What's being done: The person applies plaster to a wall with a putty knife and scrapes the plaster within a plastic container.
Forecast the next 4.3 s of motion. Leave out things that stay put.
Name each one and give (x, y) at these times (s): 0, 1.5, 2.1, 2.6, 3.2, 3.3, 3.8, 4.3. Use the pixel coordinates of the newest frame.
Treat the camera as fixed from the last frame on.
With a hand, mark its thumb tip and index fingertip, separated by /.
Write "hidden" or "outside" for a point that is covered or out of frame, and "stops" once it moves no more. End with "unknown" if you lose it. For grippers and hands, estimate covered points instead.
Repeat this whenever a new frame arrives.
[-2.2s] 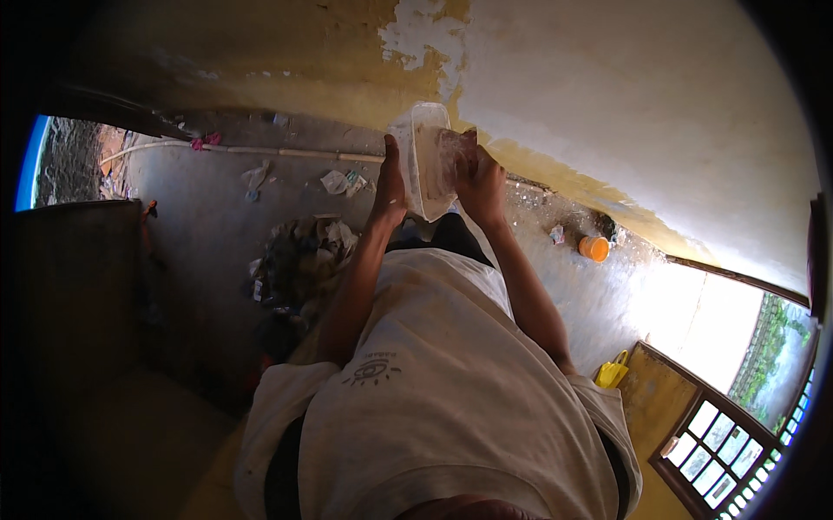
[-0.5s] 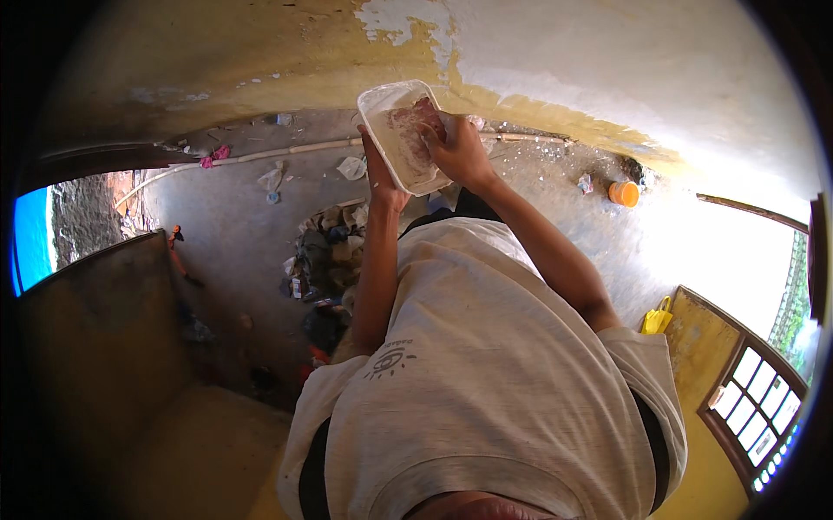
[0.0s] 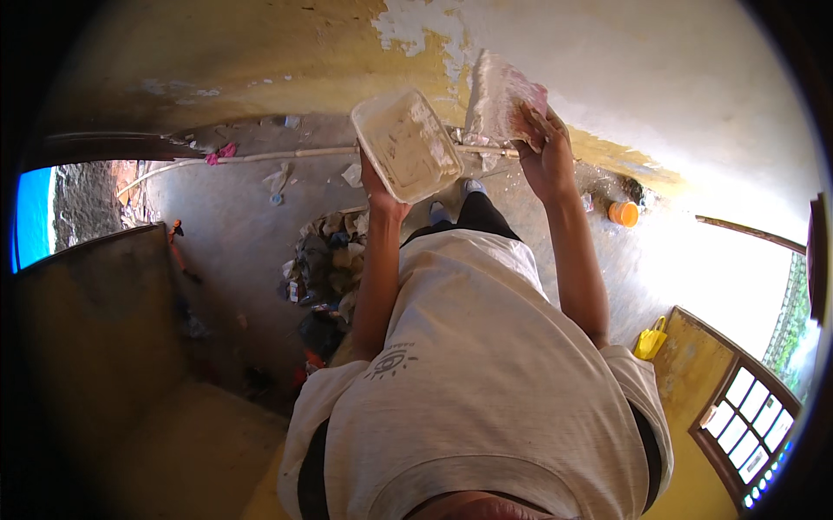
clear plastic plaster container: (406, 144) (364, 145) (363, 149) (358, 146) (352, 150) (350, 154) (352, 145) (356, 148)
wide red putty knife: (504, 101) outside hidden outside hidden hidden outside hidden
left hand: (360, 145)/(390, 122) (319, 148)/(349, 118) (317, 155)/(346, 125) (313, 152)/(340, 125) (308, 156)/(334, 130) (307, 162)/(334, 134) (308, 151)/(334, 125) (313, 158)/(338, 132)
right hand: (532, 109)/(520, 98) outside unknown

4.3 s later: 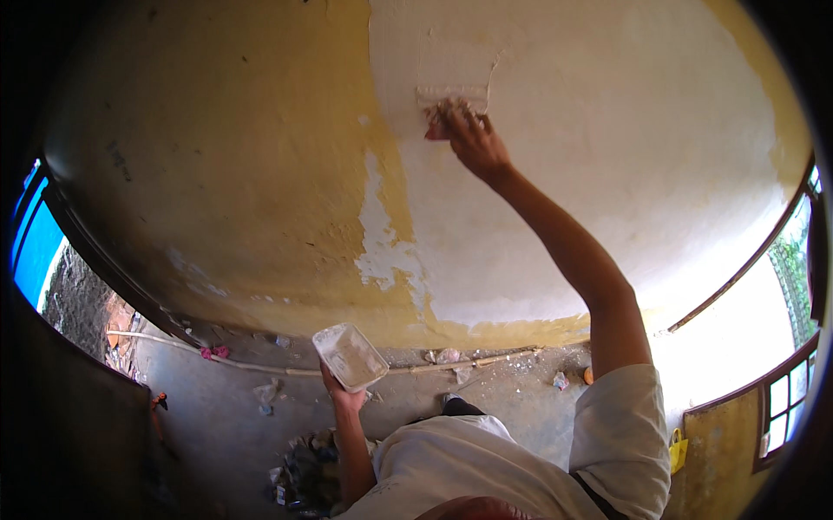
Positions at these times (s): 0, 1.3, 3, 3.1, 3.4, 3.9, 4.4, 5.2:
clear plastic plaster container: (350, 357) (341, 367) (339, 365) (341, 359) (341, 358) (342, 355) (339, 360) (334, 364)
wide red putty knife: (452, 109) (412, 169) (460, 148) (485, 44) (483, 28) (460, 208) outside (426, 80)
right hand: (456, 137)/(442, 111) (428, 169)/(406, 155) (474, 151)/(455, 133) (495, 55)/(476, 35) (494, 45)/(480, 24) (471, 217)/(458, 199) outside (447, 98)/(417, 70)

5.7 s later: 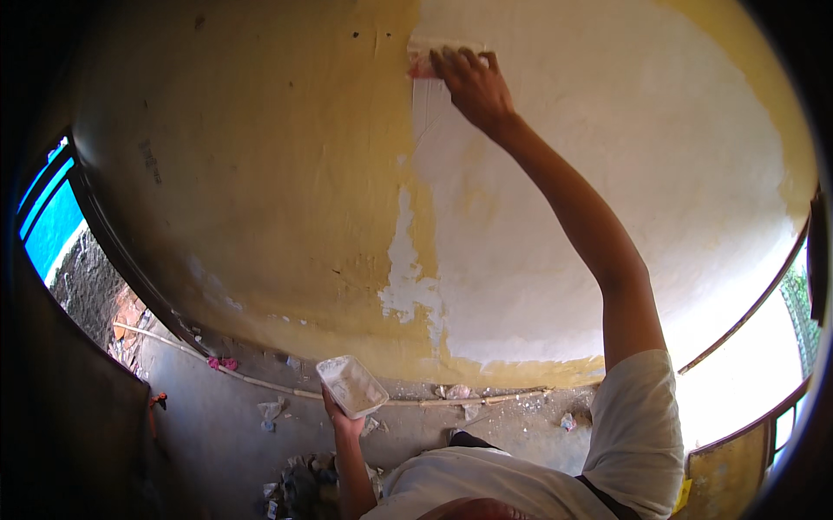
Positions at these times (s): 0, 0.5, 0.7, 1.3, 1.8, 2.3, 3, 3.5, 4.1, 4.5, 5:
wide red putty knife: (444, 57) (440, 208) (444, 256) (444, 220) (449, 216) (446, 233) (445, 180) (441, 210) (440, 269) (426, 117) (438, 227)
right hand: (454, 78)/(437, 52) (447, 228)/(434, 207) (451, 272)/(438, 254) (456, 238)/(438, 222) (467, 226)/(447, 206) (455, 249)/(442, 230) (465, 195)/(442, 172) (450, 229)/(437, 208) (454, 280)/(440, 262) (445, 132)/(425, 108) (443, 246)/(433, 224)

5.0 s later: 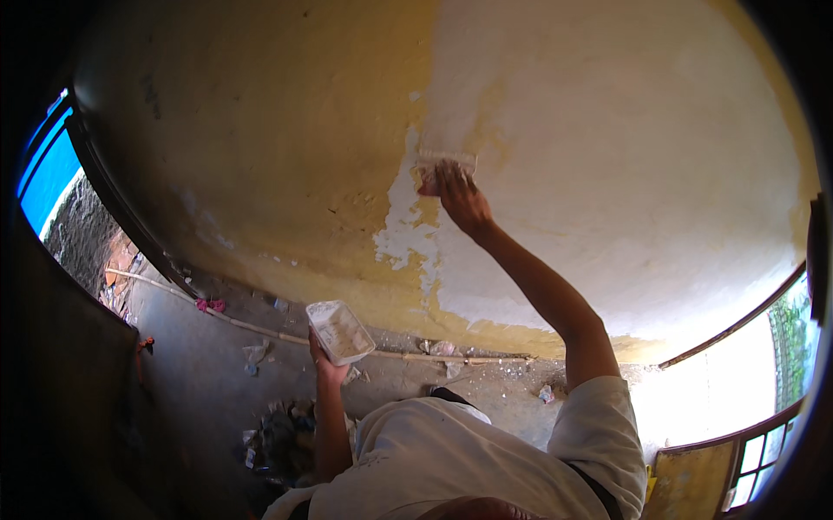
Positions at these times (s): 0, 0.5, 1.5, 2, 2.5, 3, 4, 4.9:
clear plastic plaster container: (340, 331) (340, 332) (344, 332) (344, 341) (344, 337) (345, 336) (353, 337) (372, 337)
wide red putty knife: (445, 170) (464, 109) (458, 146) (515, 20) outside outside (459, 115) (453, 302)
left hand: (309, 331)/(328, 317) (308, 329)/(327, 313) (311, 329)/(331, 315) (312, 339)/(331, 322) (314, 333)/(331, 318) (312, 333)/(332, 319) (321, 333)/(341, 320) (343, 332)/(359, 322)
right hand: (448, 191)/(441, 167) (481, 121)/(462, 93) (466, 168)/(454, 144) (523, 35)/(508, 12) outside outside (465, 136)/(455, 113) (473, 296)/(463, 296)

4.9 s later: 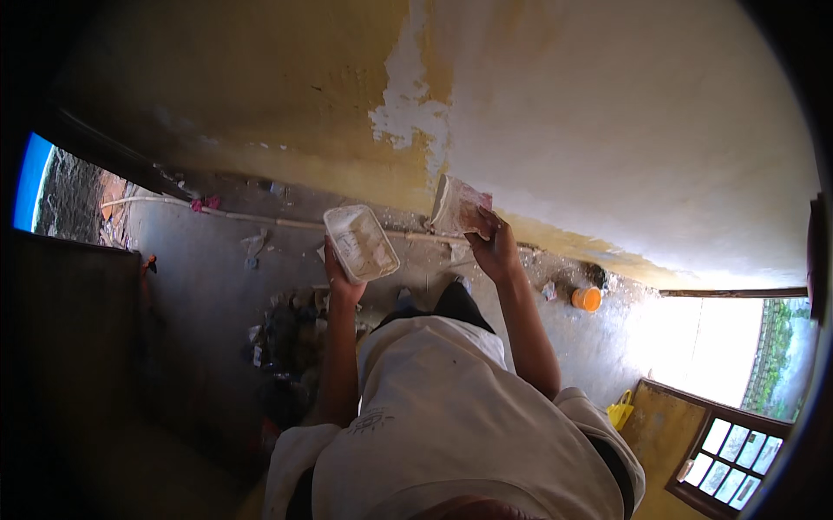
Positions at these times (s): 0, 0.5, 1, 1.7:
clear plastic plaster container: (361, 243) (395, 247) (450, 262) (478, 288)
wide red putty knife: (462, 209) (484, 227) (503, 214) (514, 228)
left hand: (324, 241)/(345, 225) (361, 250)/(377, 230) (470, 280)/(425, 262) (455, 294)/(462, 279)
right hand: (490, 204)/(477, 201) (506, 225)/(493, 222) (517, 211)/(507, 208) (522, 229)/(517, 230)

